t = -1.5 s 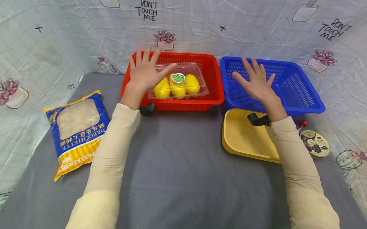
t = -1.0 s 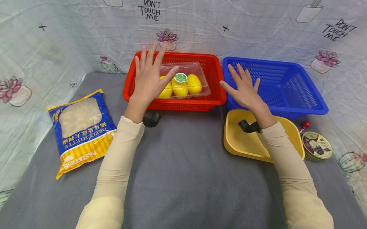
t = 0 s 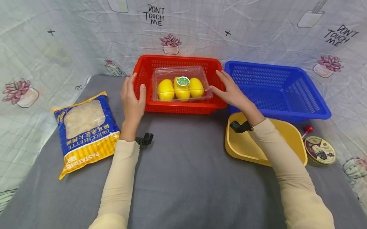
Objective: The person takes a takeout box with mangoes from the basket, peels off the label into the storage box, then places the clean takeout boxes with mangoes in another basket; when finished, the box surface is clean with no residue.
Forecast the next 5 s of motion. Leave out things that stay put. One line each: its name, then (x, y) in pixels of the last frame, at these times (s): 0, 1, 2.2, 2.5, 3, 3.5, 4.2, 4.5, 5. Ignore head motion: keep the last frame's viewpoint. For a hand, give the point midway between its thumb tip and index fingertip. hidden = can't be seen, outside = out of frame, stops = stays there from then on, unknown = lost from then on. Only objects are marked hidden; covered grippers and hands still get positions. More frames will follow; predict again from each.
clear plastic box of mangoes: (182, 84) (180, 84) (179, 85) (179, 85) (180, 84) (180, 80) (182, 76) (182, 73) (182, 70)
round green and white label: (183, 81) (182, 81) (180, 82) (181, 82) (181, 81) (181, 77) (183, 73) (184, 69) (186, 68)
left hand: (137, 78) (134, 87) (135, 87) (134, 88) (134, 88) (134, 88) (133, 81) (136, 75) (144, 74)
right hand: (213, 78) (200, 83) (200, 83) (201, 82) (202, 80) (203, 78) (207, 75) (209, 72) (214, 71)

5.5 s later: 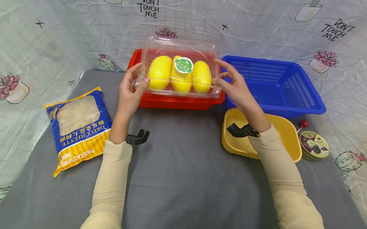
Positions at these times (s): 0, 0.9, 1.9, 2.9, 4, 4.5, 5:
clear plastic box of mangoes: (180, 67) (183, 76) (179, 96) (182, 117) (185, 129) (185, 131) (184, 131)
round green and white label: (183, 66) (188, 74) (186, 95) (187, 116) (189, 127) (189, 130) (187, 130)
left hand: (143, 71) (141, 80) (135, 103) (142, 125) (147, 134) (148, 139) (147, 141)
right hand: (213, 68) (223, 81) (223, 104) (222, 126) (219, 135) (218, 137) (215, 136)

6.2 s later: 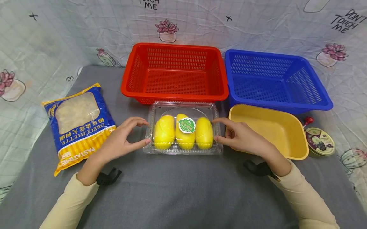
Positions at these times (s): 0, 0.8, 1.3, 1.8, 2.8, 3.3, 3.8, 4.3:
round green and white label: (186, 125) (186, 125) (186, 126) (186, 127) (186, 128) (187, 129) (189, 128) (202, 124)
left hand: (147, 133) (158, 124) stops
right hand: (212, 131) (195, 132) (192, 127) (191, 126) (191, 125) (192, 125) (194, 124) (209, 120)

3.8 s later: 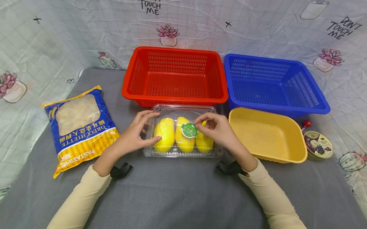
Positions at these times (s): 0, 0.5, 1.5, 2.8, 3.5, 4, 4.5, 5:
round green and white label: (189, 130) (203, 126) (233, 129) (241, 133) (245, 135) stops
right hand: (195, 126) (209, 123) (240, 125) (247, 130) (250, 132) (250, 131) stops

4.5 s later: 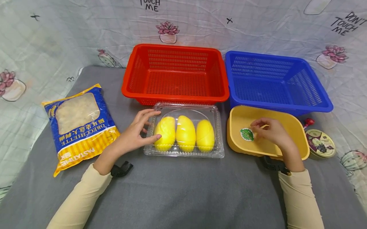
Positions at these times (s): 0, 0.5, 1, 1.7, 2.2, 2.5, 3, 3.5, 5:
clear plastic box of mangoes: (185, 130) (185, 130) (185, 130) (185, 130) (185, 130) (185, 130) (184, 130) (183, 132) (211, 116)
left hand: (159, 125) (158, 125) (158, 125) (158, 124) (157, 121) (157, 120) (157, 121) (156, 120) (172, 107)
right hand: (252, 128) (249, 128) (255, 128) (277, 108) (288, 105) (293, 106) (302, 106) (306, 107) (310, 106)

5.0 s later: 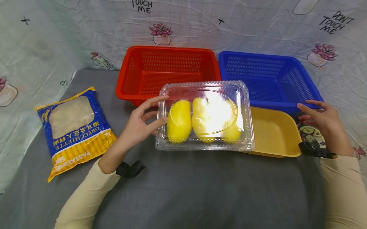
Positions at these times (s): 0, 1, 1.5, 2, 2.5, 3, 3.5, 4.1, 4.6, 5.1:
clear plastic box of mangoes: (205, 116) (223, 96) (235, 90) (246, 85) (253, 80) (262, 71) (267, 66) (265, 65) (267, 70) (268, 73)
left hand: (166, 108) (186, 89) (199, 83) (209, 79) (215, 75) (224, 68) (229, 66) (232, 65) (240, 67) (246, 67)

